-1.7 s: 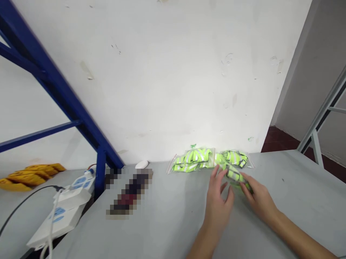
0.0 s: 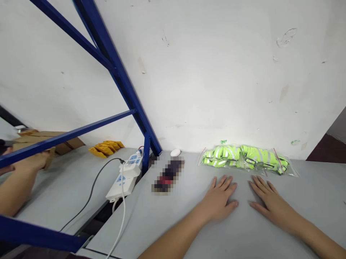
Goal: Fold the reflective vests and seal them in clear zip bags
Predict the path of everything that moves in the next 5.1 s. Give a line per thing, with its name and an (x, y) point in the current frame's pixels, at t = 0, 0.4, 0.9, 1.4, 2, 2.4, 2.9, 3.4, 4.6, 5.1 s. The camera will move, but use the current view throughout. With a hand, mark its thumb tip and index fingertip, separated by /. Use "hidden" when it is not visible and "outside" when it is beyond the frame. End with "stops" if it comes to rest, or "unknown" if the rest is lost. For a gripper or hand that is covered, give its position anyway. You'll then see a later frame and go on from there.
neon reflective vest in clear zip bag: (259, 157) (259, 157) (259, 157) (259, 157) (259, 157) (259, 157) (259, 157) (259, 157) (263, 167) (254, 154)
neon reflective vest in clear zip bag: (226, 153) (226, 153) (226, 153) (226, 153) (226, 153) (226, 153) (227, 150) (226, 151) (240, 194) (244, 196)
left hand: (239, 204)/(239, 184) (235, 204)/(237, 185) (233, 196)/(235, 181) (233, 196)/(235, 181) (232, 197)/(235, 182) (217, 172)/(221, 168) (231, 157)/(231, 147) (224, 154)/(232, 145) (242, 206)/(246, 186) (249, 213)/(252, 192)
right hand: (251, 202)/(247, 181) (260, 202)/(251, 182) (262, 208)/(252, 180) (263, 210)/(252, 180) (270, 184)/(264, 178) (266, 184)/(264, 177) (273, 184)/(268, 177) (275, 182)/(275, 185) (268, 183)/(259, 169) (259, 156)/(253, 150)

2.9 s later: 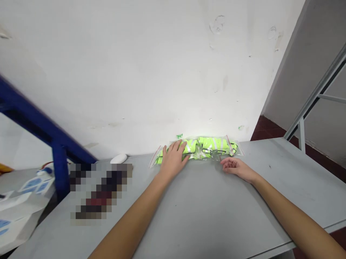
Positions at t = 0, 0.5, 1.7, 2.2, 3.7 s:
neon reflective vest in clear zip bag: (214, 145) (214, 145) (216, 156) (208, 146) (205, 148)
neon reflective vest in clear zip bag: (184, 147) (183, 147) (196, 189) (200, 190) (194, 180)
left hand: (188, 154)/(188, 143) (180, 152)/(190, 141) (196, 201)/(200, 179) (201, 206)/(206, 184) (209, 182)/(200, 195)
right hand: (224, 170)/(221, 164) (226, 168)/(226, 170) (222, 170)/(214, 159) (214, 147)/(209, 142) (205, 180)/(214, 186)

